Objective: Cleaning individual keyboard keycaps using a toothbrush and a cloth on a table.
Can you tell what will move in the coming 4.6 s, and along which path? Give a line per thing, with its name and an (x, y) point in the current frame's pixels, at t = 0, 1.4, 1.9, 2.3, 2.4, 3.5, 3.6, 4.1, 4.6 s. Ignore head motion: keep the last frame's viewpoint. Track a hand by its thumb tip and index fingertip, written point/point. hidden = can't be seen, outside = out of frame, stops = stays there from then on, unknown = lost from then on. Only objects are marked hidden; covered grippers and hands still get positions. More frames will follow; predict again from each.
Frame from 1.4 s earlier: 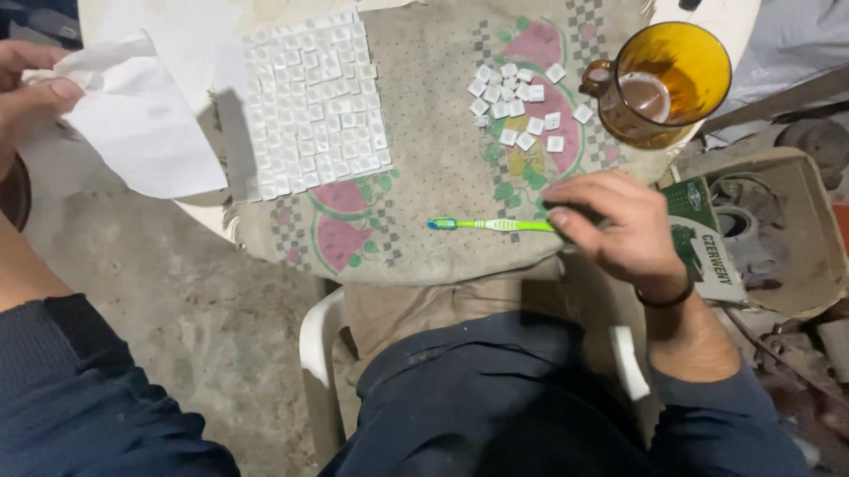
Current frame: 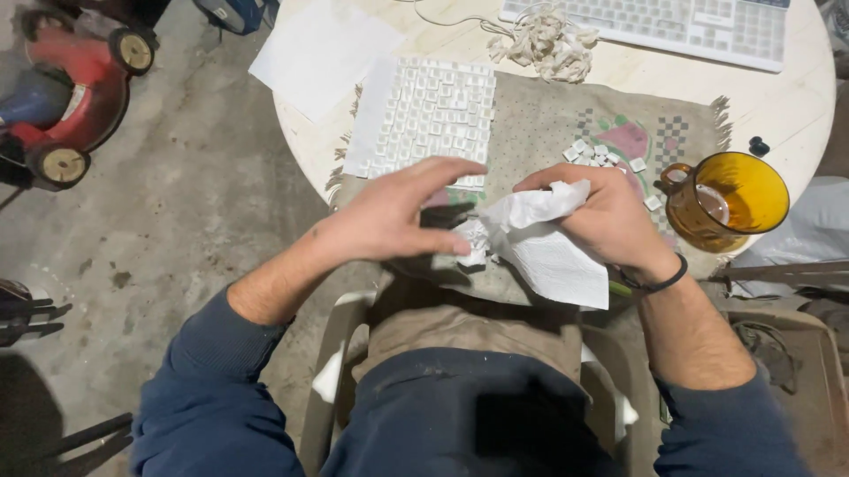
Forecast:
white paper towel: (547, 245) (589, 240) (577, 296) (584, 311) (585, 317) (393, 237) (380, 238) (425, 169) (446, 157)
torn scrap of paper towel: (472, 241) (414, 147) (556, 28) hidden hidden hidden hidden hidden hidden
left hand: (470, 238)/(476, 167) (399, 144)/(398, 145) outside (578, 51)/(570, 42) (578, 64)/(588, 39) (350, 244)/(360, 192) (342, 231)/(346, 187) (379, 121)/(385, 106) (417, 88)/(410, 76)
right hand: (544, 209)/(525, 195) (565, 210)/(566, 212) (575, 265)/(584, 261) (579, 271)/(587, 261) (577, 274)/(589, 262) (434, 235)/(439, 223) (424, 222)/(427, 210) (467, 173)/(476, 168) (489, 159)/(494, 152)

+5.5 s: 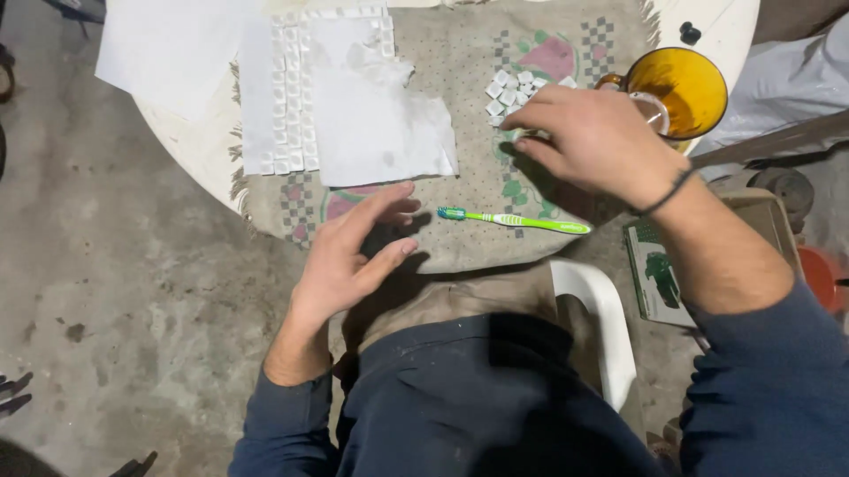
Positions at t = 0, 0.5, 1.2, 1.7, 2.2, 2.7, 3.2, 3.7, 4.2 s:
green toothbrush: (513, 220) (513, 220) (513, 220) (497, 226) (737, 99) (709, 117) (687, 105) (646, 168) (545, 208)
white keycap: (496, 121) (494, 131) (474, 258) (463, 265) (466, 265) (471, 255) (468, 260) (473, 188) (495, 161)
left hand: (413, 248)/(404, 185) (443, 257)/(445, 214) (470, 272)/(471, 238) (463, 270)/(463, 252) (467, 277)/(470, 257) (464, 271)/(475, 248) (457, 273)/(466, 249) (465, 199)/(475, 178) (487, 179)/(492, 156)
right hand: (519, 148)/(514, 128) (499, 138)/(499, 128) (493, 265)/(481, 246) (517, 235)/(517, 209) (766, 112)/(757, 105) (735, 95)/(732, 81) (711, 112)/(715, 96) (669, 178)/(659, 151) (558, 214)/(556, 192)

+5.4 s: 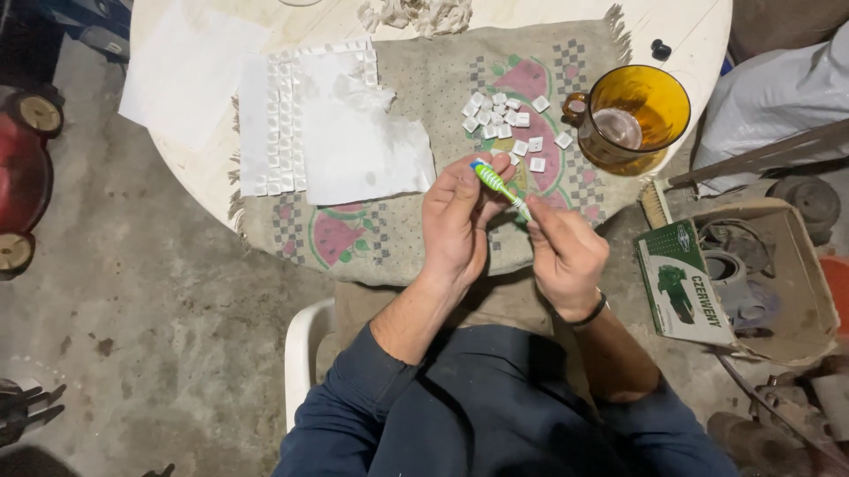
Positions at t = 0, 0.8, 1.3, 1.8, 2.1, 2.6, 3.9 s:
green toothbrush: (523, 209) (525, 220) (517, 221) (510, 227) (509, 224) (505, 228) (506, 232)
white keycap: (476, 164) (469, 183) (468, 194) (467, 193) (466, 190) (462, 188) (472, 207)
left hand: (469, 173)/(487, 161) (470, 191)/(473, 179) (477, 205)/(472, 187) (475, 207)/(470, 192) (466, 200)/(466, 183) (467, 196)/(463, 179) (477, 218)/(470, 200)
right hand: (530, 218)/(535, 198) (534, 227)/(530, 204) (525, 232)/(523, 211) (518, 236)/(516, 212) (516, 236)/(514, 212) (515, 243)/(514, 217) (511, 245)/(508, 220)

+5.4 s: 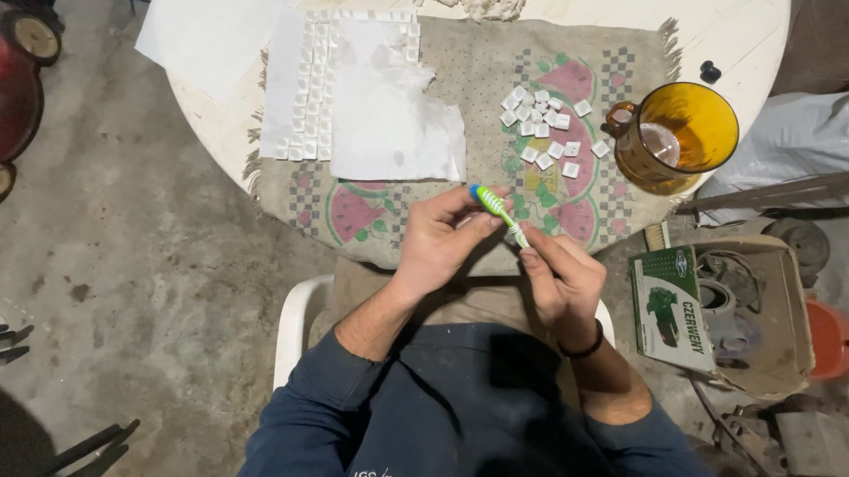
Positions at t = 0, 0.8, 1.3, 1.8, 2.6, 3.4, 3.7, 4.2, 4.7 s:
white paper towel: (390, 109) (390, 109) (390, 109) (390, 109) (390, 109) (386, 110) (429, 139) (508, 197) (495, 227)
green toothbrush: (520, 236) (523, 237) (542, 232) (512, 241) (784, 163) (722, 153) stops
white keycap: hidden hidden (476, 193) (480, 187) (396, 188) (346, 191) (417, 210) hidden hidden
left hand: (494, 219)/(498, 199) (491, 225)/(486, 169) (476, 206)/(473, 187) (485, 203)/(492, 184) (393, 199)/(398, 180) (343, 199)/(349, 178) (405, 210)/(414, 190) (529, 237)/(536, 225) (526, 224)/(535, 190)
right hand: (528, 248)/(530, 224) (534, 248)/(537, 227) (544, 252)/(548, 226) (517, 260)/(518, 226) (783, 188)/(782, 183) (451, 130)/(479, 122) (493, 164)/(504, 153) (557, 231)/(551, 214) (538, 236)/(540, 221)

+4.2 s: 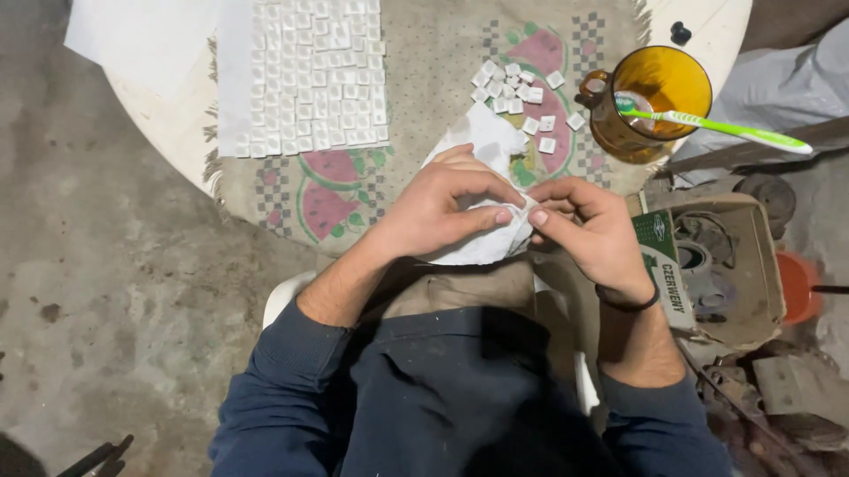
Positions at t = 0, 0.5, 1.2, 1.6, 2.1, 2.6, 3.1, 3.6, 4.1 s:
white paper towel: (486, 186) (474, 218) (494, 255) (487, 254) (505, 276) (504, 257) (493, 237) stops
left hand: (510, 224)/(516, 211) (506, 211)/(514, 176) (501, 244)/(505, 221) (502, 232)/(505, 206) (510, 236)/(510, 212) (506, 232)/(513, 216) (491, 208)/(492, 188) (477, 207)/(467, 166) (457, 228)/(468, 203)
right hand: (538, 215)/(531, 196) (519, 221)/(521, 206) (533, 221)/(532, 206) (511, 224)/(513, 209) (521, 220)/(522, 207) (523, 235)/(525, 229) (535, 211)/(538, 191) (513, 207)/(509, 186) (536, 198)/(532, 187)

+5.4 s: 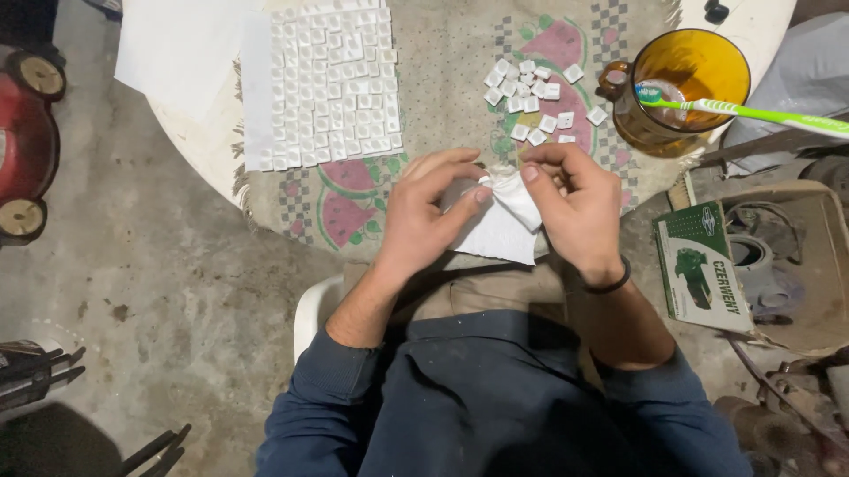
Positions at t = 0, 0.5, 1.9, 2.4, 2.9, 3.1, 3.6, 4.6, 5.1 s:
white paper towel: (501, 219) (484, 225) (492, 197) (492, 197) (492, 197) (492, 197) (492, 197) (492, 197) (485, 183)
white keycap: (486, 182) (466, 172) (309, 119) (298, 113) hidden hidden hidden hidden hidden
white keycap: (552, 91) (552, 91) hidden hidden hidden hidden hidden (479, 232) (453, 222)
left hand: (484, 193)/(477, 174) (466, 189)/(461, 169) (458, 307)/(468, 286) (452, 308)/(463, 288) (454, 303)/(464, 283) (452, 297)/(459, 277) (439, 281)/(445, 263) (481, 243)/(480, 217) (454, 238)/(455, 205)
right hand: (529, 170)/(528, 159) (503, 195)/(507, 160) (308, 112)/(314, 100) (299, 106)/(302, 95) (293, 83)/(308, 74) (421, 39)/(436, 33) (580, 53)/(585, 39) (491, 239)/(494, 219) (495, 172)/(503, 138)

